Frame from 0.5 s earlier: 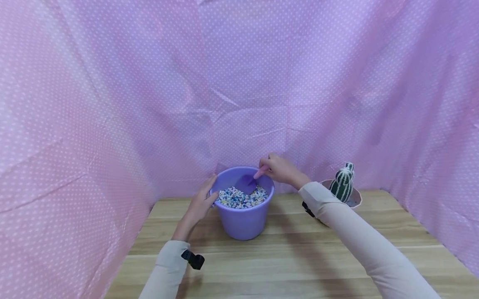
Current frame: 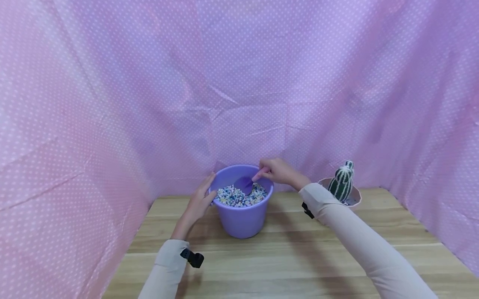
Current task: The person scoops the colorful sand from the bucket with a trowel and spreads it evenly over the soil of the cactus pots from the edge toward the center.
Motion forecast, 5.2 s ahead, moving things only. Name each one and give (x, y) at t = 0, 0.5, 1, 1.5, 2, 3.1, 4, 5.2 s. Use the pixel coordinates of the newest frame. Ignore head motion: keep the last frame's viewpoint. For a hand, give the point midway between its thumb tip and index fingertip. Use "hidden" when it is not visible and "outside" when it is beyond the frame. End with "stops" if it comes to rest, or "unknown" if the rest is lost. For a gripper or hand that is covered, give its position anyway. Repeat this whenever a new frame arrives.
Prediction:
purple trowel with pink handle: (251, 181) (251, 183) (250, 182) (251, 183) (252, 184) (252, 188) (251, 185) (264, 179)
right hand: (258, 176) (258, 176) (258, 174) (259, 174) (260, 176) (264, 179) (264, 179) (280, 171)

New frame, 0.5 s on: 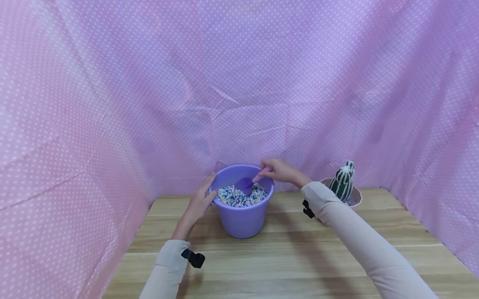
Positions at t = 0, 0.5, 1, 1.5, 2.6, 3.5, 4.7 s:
purple trowel with pink handle: (251, 183) (250, 182) (252, 183) (252, 184) (253, 188) (251, 185) (265, 179)
right hand: (259, 176) (258, 174) (260, 174) (261, 176) (264, 179) (265, 179) (281, 171)

